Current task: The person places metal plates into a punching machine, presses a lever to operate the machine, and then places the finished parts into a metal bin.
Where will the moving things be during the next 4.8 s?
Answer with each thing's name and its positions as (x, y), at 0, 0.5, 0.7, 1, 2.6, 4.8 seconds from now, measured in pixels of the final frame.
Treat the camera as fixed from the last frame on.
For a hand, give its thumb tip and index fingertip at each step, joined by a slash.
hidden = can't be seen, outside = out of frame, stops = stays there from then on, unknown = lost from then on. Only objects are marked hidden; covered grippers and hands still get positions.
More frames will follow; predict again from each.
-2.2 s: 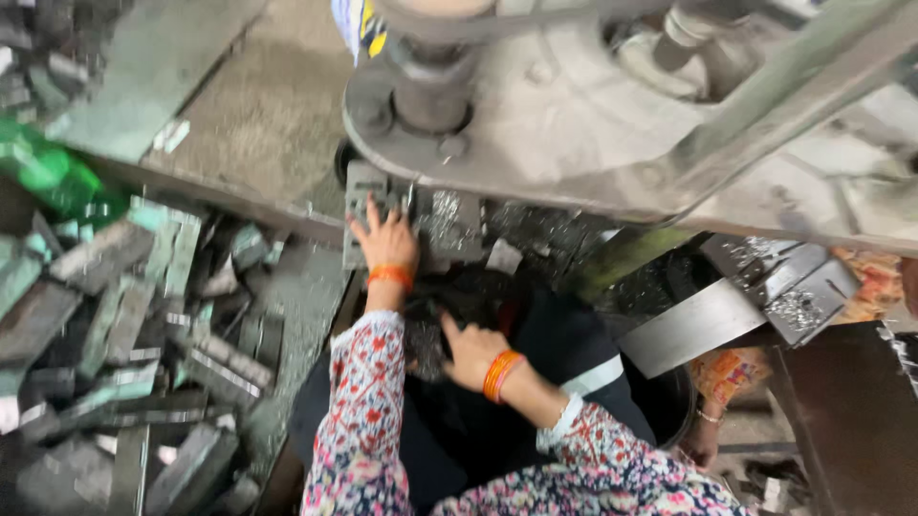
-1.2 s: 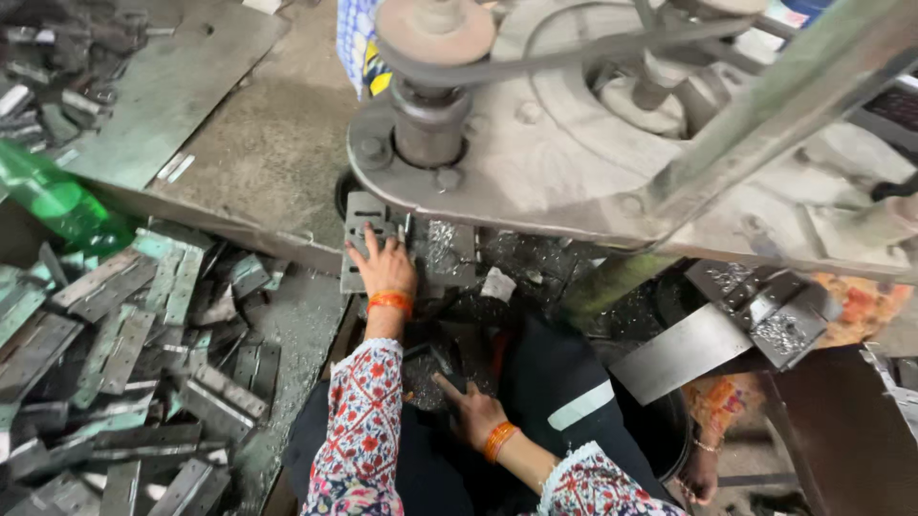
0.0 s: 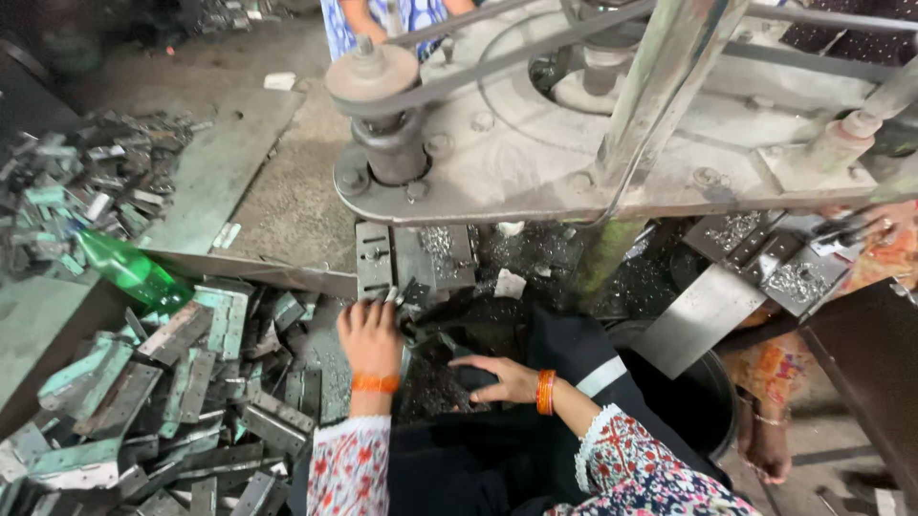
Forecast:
steel hinge: (393, 304) (388, 259) (443, 294) (440, 312) (421, 278) (421, 278)
left hand: (392, 316)/(388, 299) (343, 306)/(329, 283) (394, 315)/(383, 304) (405, 322)/(402, 315) (367, 320)/(364, 305) (342, 332)/(342, 323)
right hand: (476, 399)/(453, 365) (468, 383)/(447, 350) (469, 384)/(450, 351) (476, 328)/(475, 308) (423, 327)/(410, 298) unknown

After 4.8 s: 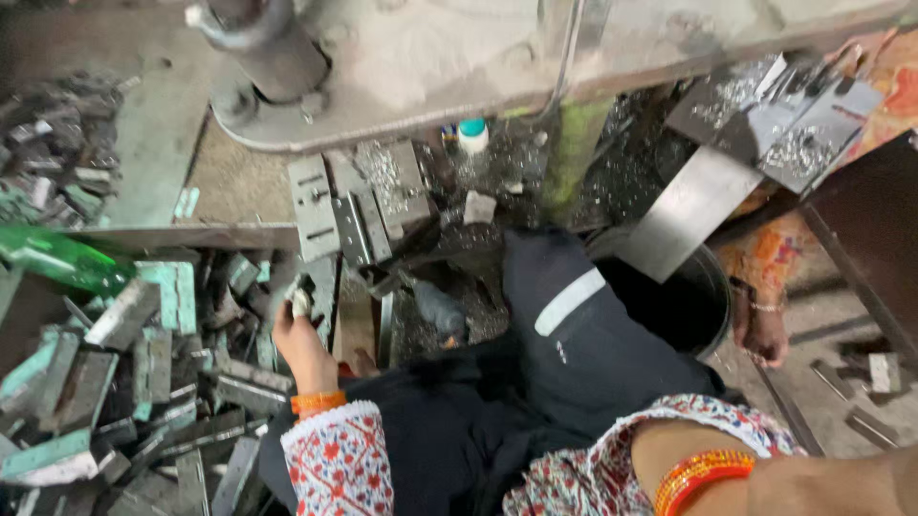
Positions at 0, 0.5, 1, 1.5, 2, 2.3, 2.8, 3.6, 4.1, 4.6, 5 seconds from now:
black cloth with white stripe: (488, 394) (488, 394) (488, 394) (488, 394) (488, 394) (488, 394) (488, 394) (549, 356) (564, 363) (539, 359) (494, 358)
left hand: (298, 301)/(298, 292) (308, 306)/(307, 291) (309, 310)/(308, 295) (330, 291)/(332, 281) (318, 267)/(312, 258) (302, 271)/(295, 260) (286, 281)/(281, 272) (408, 368)/(397, 348) (402, 345)/(394, 318) (341, 329)/(327, 301) (364, 337)/(359, 314)

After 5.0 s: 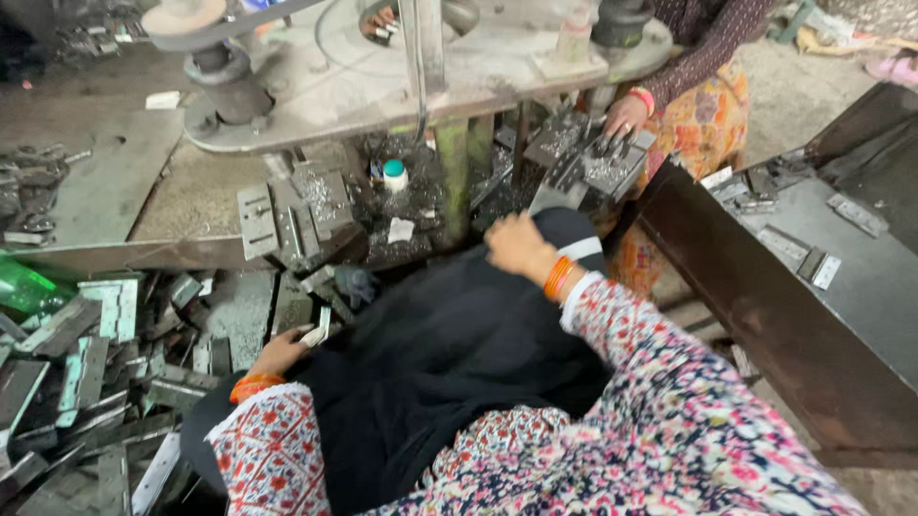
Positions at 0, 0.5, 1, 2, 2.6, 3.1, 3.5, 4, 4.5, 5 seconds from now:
steel hinge: (297, 232) (297, 232) (297, 232) (297, 232) (297, 232) (297, 232) (297, 232) (297, 232) (259, 211) (249, 209)
machine lever with dark handle: (354, 284) (354, 284) (354, 284) (354, 284) (354, 284) (354, 284) (354, 284) (354, 284) (315, 268) (344, 305)
black cloth with white stripe: (430, 358) (428, 370) (421, 388) (411, 376) (392, 363) (395, 312) (407, 295) (316, 337) stops
left hand: (314, 338)/(311, 322) (308, 336)/(309, 330) (306, 295)/(308, 292) (341, 318)/(342, 322) (332, 316)/(333, 309) (343, 305)/(347, 305) (351, 313)/(355, 315) (281, 296)/(284, 299) (303, 267)/(301, 258) (306, 265)/(302, 256)
right hand: (495, 259)/(500, 243) (472, 300)/(472, 300) (455, 315)/(436, 305) (414, 288)/(410, 284) (399, 279)/(400, 281) (413, 282)/(410, 281) (413, 282)/(411, 280) (365, 229)/(359, 221) (323, 299)/(319, 269) (349, 329)/(344, 297)

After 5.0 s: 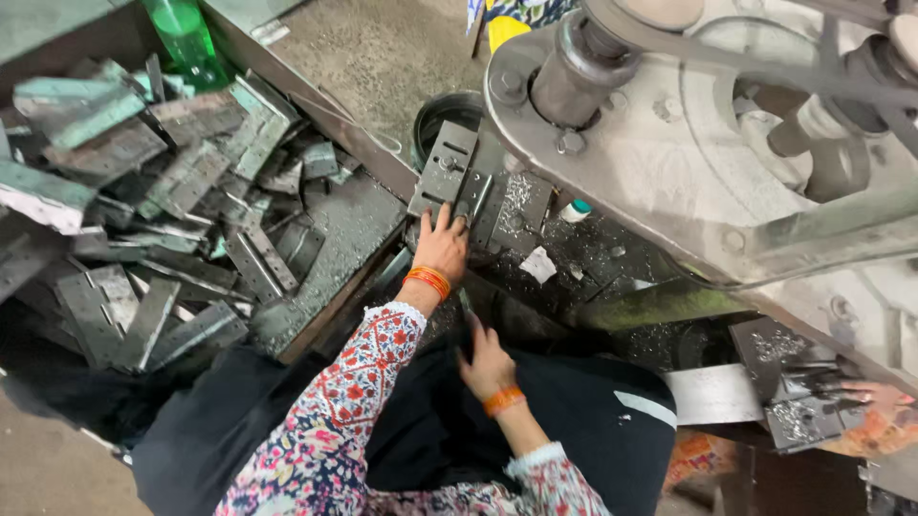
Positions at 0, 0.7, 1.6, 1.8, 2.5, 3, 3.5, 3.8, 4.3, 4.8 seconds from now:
steel hinge: (478, 201) (484, 195) (484, 174) (490, 169) hidden hidden hidden hidden hidden hidden
steel hinge: (260, 264) (260, 264) (260, 264) (260, 264) (260, 264) (271, 258) (296, 255) (305, 250) (325, 250) (332, 240)
machine lever with dark handle: (472, 333) (476, 305) (474, 348) (470, 310) (491, 317) (476, 316) (475, 312) (473, 315) (473, 309) (472, 297)
left hand: (461, 248)/(463, 231) (464, 226)/(465, 214) (471, 214)/(476, 204) (472, 200)/(477, 185) (384, 231)/(386, 208) (296, 274)/(249, 266) (301, 276)/(265, 252) (310, 271)/(286, 248) (325, 271)/(299, 247) (331, 263)/(299, 229)
right hand: (457, 351)/(473, 312) (474, 323)/(476, 302) (462, 361)/(462, 351) (474, 332)/(478, 321) (471, 340)/(478, 321) (462, 339)/(470, 321) (461, 333)/(468, 316) (460, 333)/(467, 316) (464, 333)/(471, 312) (464, 328)/(472, 309)

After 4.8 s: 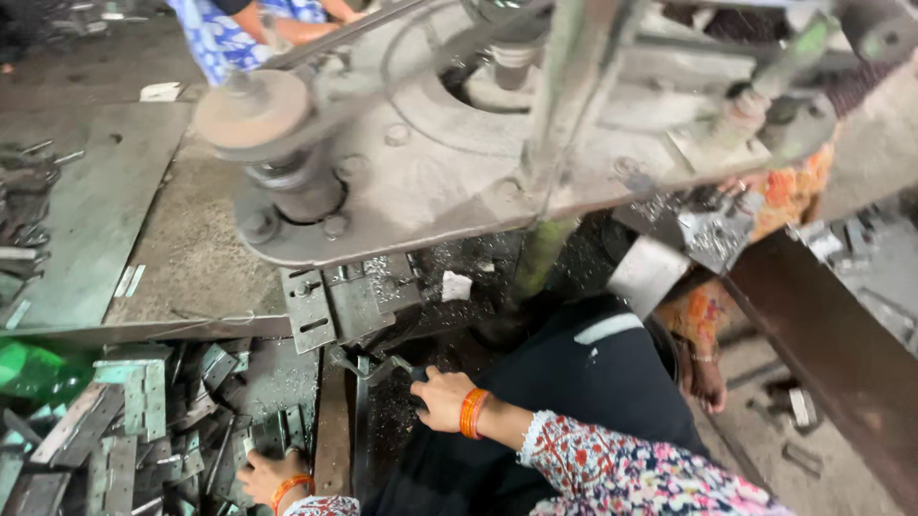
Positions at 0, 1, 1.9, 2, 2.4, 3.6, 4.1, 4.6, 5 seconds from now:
steel hinge: (280, 431) (291, 422) (294, 425) (295, 426) (295, 422) (308, 404) (254, 402) (332, 326) (339, 316)
machine lever with dark handle: (420, 377) (420, 368) (418, 371) (417, 372) (415, 372) (423, 358) (419, 366) (422, 380) (426, 379)
left hand: (294, 448)/(246, 447) (297, 418)/(237, 409) (283, 431)/(253, 425) (280, 438)/(259, 430) (282, 433)/(258, 432) (307, 396)/(281, 384) (255, 420)/(219, 422) (334, 340)/(304, 327) (375, 338)/(352, 321)
right hand: (419, 415)/(417, 394) (426, 403)/(425, 390) (426, 407)/(419, 393) (424, 406)/(418, 393) (428, 400)/(414, 391) (435, 390)/(429, 380) (427, 395)/(421, 386) (430, 410)/(417, 390) (432, 411)/(422, 390)

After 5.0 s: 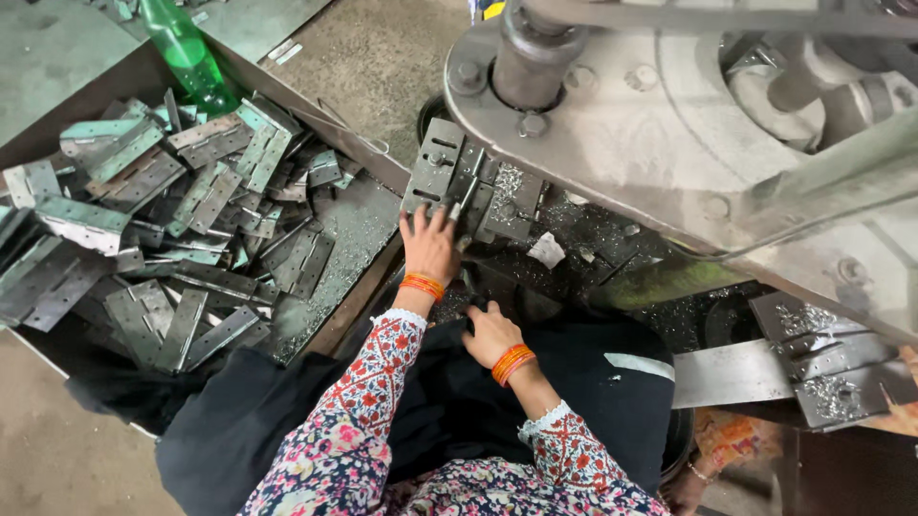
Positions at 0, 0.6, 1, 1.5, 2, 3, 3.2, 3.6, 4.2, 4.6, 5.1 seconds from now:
steel hinge: (468, 201) (472, 200) (473, 200) (469, 202) (473, 192) (478, 178) (476, 178) (478, 171) (478, 156) (474, 156) (466, 218)
machine lever with dark handle: (478, 305) (468, 296) (475, 341) (475, 312) (477, 312) (478, 329) (479, 321) (472, 341) (477, 323) (475, 327) (475, 302)
left hand: (462, 240)/(454, 212) (455, 233)/(465, 215) (462, 233)/(465, 219) (460, 240)/(461, 225) (459, 236)/(462, 222) (464, 214)/(464, 200) (462, 214)/(463, 199) (467, 207)/(469, 198) (469, 187)/(470, 176) (469, 188)/(468, 176) (441, 260)/(446, 240)
right hand: (465, 335)/(467, 311) (460, 320)/(471, 304) (466, 360)/(471, 338) (475, 334)/(477, 316) (474, 329)/(481, 310) (466, 346)/(467, 332) (468, 350)/(470, 325) (461, 363)/(460, 345) (468, 348)/(471, 330) (465, 353)/(466, 333) (460, 328)/(468, 307)

